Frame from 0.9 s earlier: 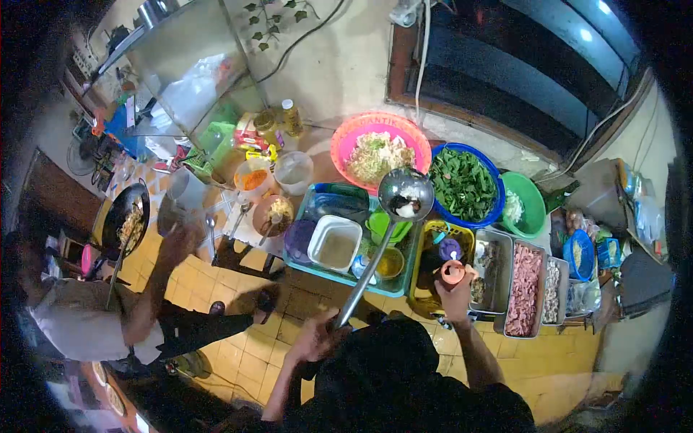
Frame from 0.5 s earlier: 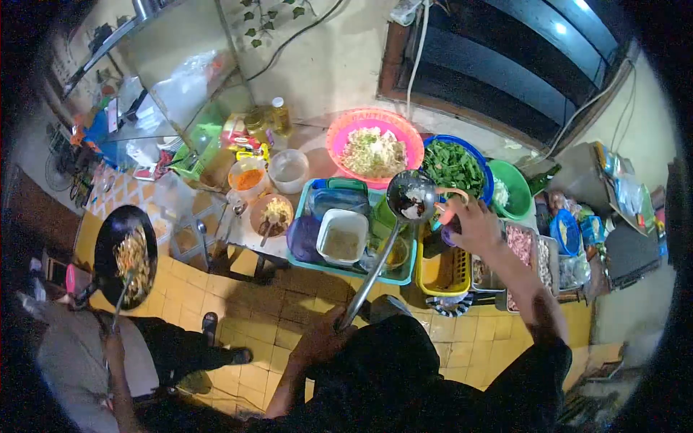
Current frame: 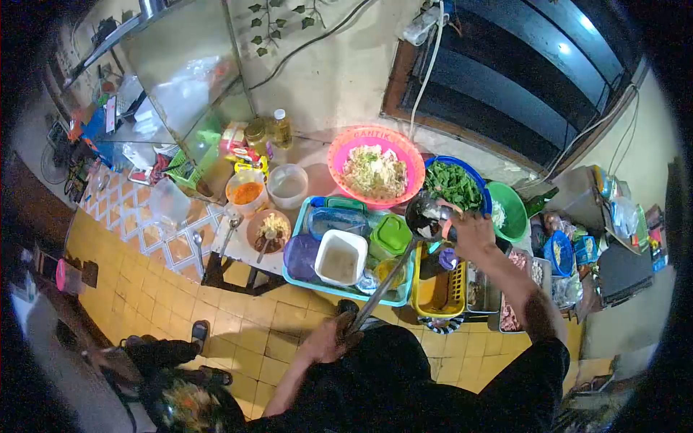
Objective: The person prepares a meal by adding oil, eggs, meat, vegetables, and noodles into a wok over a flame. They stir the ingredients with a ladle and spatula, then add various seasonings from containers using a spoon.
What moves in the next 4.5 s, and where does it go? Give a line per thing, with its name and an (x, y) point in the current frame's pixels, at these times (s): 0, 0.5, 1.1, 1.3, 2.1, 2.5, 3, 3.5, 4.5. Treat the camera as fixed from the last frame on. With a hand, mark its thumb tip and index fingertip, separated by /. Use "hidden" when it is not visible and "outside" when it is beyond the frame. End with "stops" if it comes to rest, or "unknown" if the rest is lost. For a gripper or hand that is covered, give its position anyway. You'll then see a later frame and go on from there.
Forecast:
long steel ladle: (413, 245) (437, 218) (430, 211) (421, 212) (419, 201) (426, 198) (466, 202) (514, 246) (525, 270)
dark sauce bottle with pink cap: (447, 221) (467, 212) (491, 250) (479, 269) (441, 289) (441, 289) (441, 289) (441, 289) hidden
left hand: (359, 336)/(354, 313) (380, 300)/(379, 287) (351, 267)/(348, 262) (337, 261)/(335, 256) (327, 239)/(324, 237) (340, 237)/(338, 232) (405, 252)/(403, 243) (475, 295)/(474, 290) (495, 304)/(492, 297)
right hand: (454, 244)/(456, 220) (474, 224)/(471, 209) (478, 249)/(502, 242) (468, 261)/(493, 258) (439, 312)/(449, 313) (445, 326)/(453, 325) (525, 317)/(530, 317) (527, 307)/(528, 310) (537, 298)/(535, 301)

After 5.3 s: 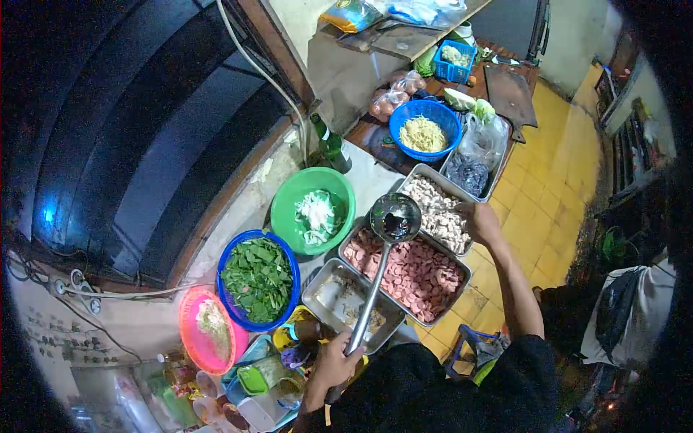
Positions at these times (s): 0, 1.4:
handful of chopped pale meat pieces: (462, 214) (407, 219)

